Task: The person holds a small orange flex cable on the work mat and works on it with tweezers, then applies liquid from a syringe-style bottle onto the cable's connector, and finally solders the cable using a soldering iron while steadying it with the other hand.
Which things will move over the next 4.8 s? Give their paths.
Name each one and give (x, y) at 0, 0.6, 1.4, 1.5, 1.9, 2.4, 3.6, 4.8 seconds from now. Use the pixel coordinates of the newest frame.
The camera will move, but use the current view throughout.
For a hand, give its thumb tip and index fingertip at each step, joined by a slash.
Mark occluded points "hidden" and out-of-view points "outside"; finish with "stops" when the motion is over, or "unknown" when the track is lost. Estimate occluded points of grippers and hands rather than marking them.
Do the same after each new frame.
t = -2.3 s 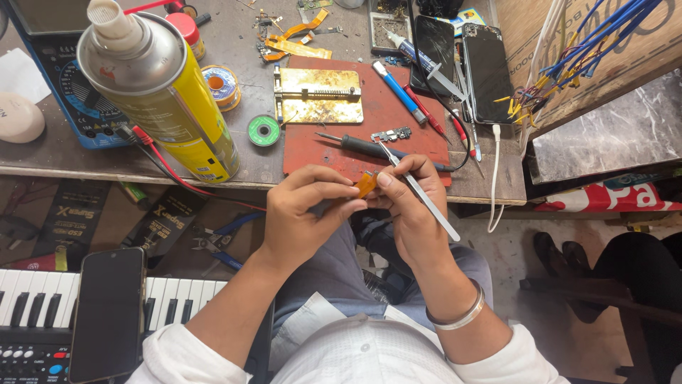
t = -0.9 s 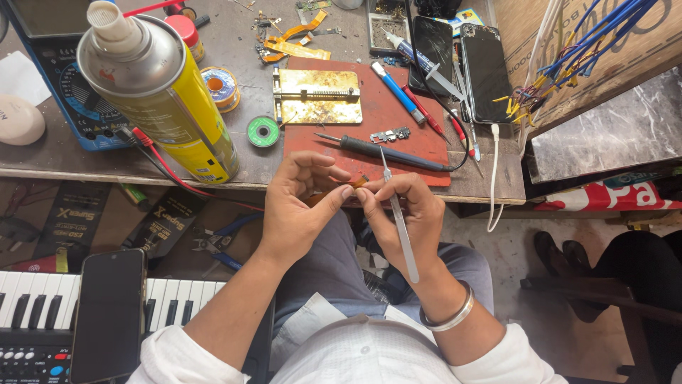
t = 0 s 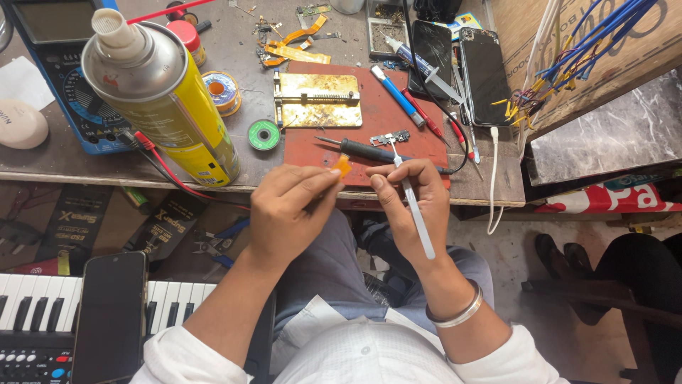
small orange flex cable: (341, 166) (323, 156) stops
silver metal tweezers: (413, 205) (408, 209) (415, 199) (420, 191) (407, 189) (389, 185) (384, 186) (382, 185)
left hand: (336, 183)/(334, 174) (324, 167)/(320, 165) (325, 174)/(326, 163) stops
right hand: (379, 179)/(392, 178) (374, 187)/(388, 185) (389, 178)/(390, 165) (396, 174)/(391, 154) (387, 166)/(399, 155) (364, 172)/(372, 161) stops

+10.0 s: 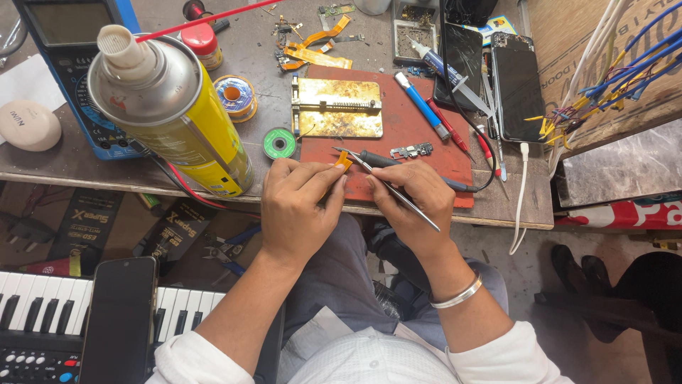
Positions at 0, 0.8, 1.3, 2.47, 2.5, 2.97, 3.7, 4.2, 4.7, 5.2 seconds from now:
silver metal tweezers: (394, 191) (393, 190) (394, 190) (395, 188) (395, 188) (411, 175) (408, 168) (400, 168) stops
right hand: (372, 179)/(379, 171) (372, 177)/(379, 168) (372, 177)/(379, 169) (373, 176)/(380, 167) (374, 176)/(381, 167) (385, 167)/(391, 152) (373, 158)/(379, 151) stops

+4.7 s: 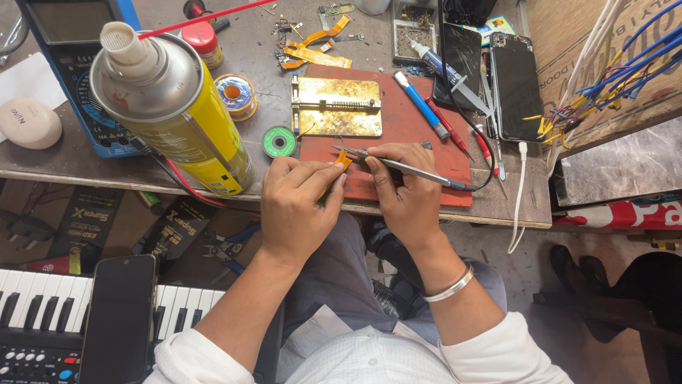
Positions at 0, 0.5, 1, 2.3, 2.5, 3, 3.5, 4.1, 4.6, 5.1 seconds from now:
silver metal tweezers: (400, 167) (400, 166) (403, 166) (403, 166) (403, 166) (402, 166) (402, 166) (406, 167) (409, 167) (421, 166)
right hand: (370, 160)/(375, 152) (370, 160)/(374, 151) (373, 157)/(378, 152) (373, 158)/(379, 151) (372, 158)/(378, 151) (371, 159)/(376, 153) (372, 158)/(377, 152) (376, 157)/(381, 152) (380, 157)/(385, 152) (389, 156)/(393, 151)

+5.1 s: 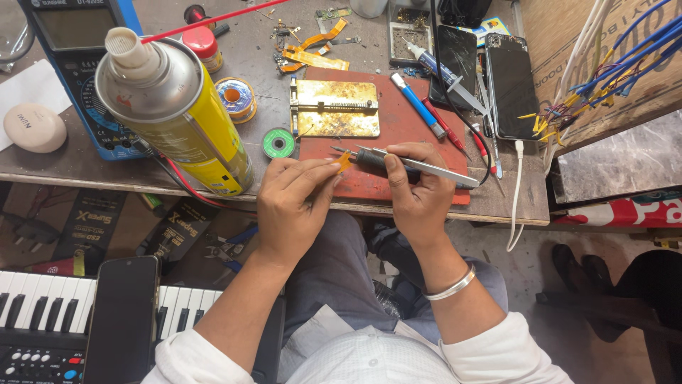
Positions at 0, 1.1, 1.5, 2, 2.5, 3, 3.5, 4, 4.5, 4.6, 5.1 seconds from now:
small orange flex cable: (343, 162) (341, 161) (341, 161) (342, 160) (339, 157) (342, 160) (354, 163) (369, 169) (369, 166) (367, 164) (365, 158)
silver metal tweezers: (421, 166) (412, 169) (414, 166) (414, 167) (416, 166) (425, 165) (432, 149) (434, 159) (450, 160) (450, 161) (453, 166)
left hand: (336, 178)/(336, 163) (336, 178)/(335, 164) (336, 178)/(335, 164) (336, 179)/(336, 164) (335, 173)/(332, 162) (334, 172)/(330, 161) (346, 174)/(337, 168) (360, 179)/(355, 169) (355, 182)/(376, 168) (353, 182)/(377, 166) (352, 178)/(372, 163)
right hand: (389, 157)/(393, 152) (385, 160)/(386, 156) (387, 158)/(389, 154) (387, 158)/(389, 154) (389, 156)/(392, 152) (397, 154)/(402, 148) (411, 144)/(414, 132) (405, 162)/(417, 142) (404, 168)/(432, 140) (401, 171)/(432, 143) (401, 165)/(432, 145)

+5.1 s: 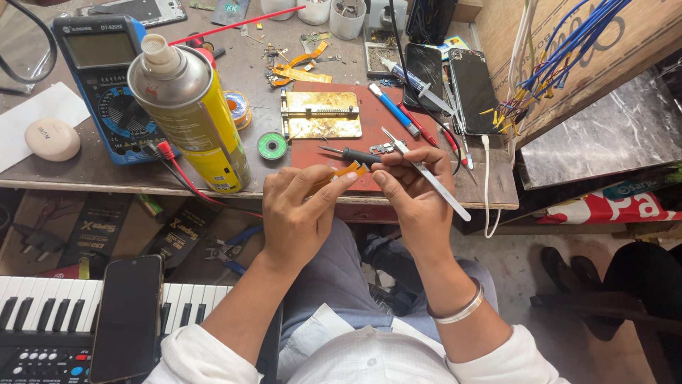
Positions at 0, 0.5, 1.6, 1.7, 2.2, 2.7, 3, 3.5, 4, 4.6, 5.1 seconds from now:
small orange flex cable: (347, 172) (348, 172) (322, 164) stops
silver metal tweezers: (426, 174) (423, 172) (397, 212) (396, 212) (392, 211) (390, 213) (388, 214) (392, 212) (393, 209) (390, 209) (387, 212)
left hand: (337, 191)/(353, 175) (334, 193)/(354, 176) (321, 176)/(315, 170) stops
right hand: (380, 176)/(407, 157) (382, 173)/(405, 155) (371, 203)/(373, 189) (369, 202)/(372, 189) (366, 201)/(369, 191) (365, 203)/(367, 191) (364, 205)/(363, 191) (366, 202)/(368, 190) (364, 200)/(369, 189) (362, 198)/(365, 188) (362, 201)/(368, 193)

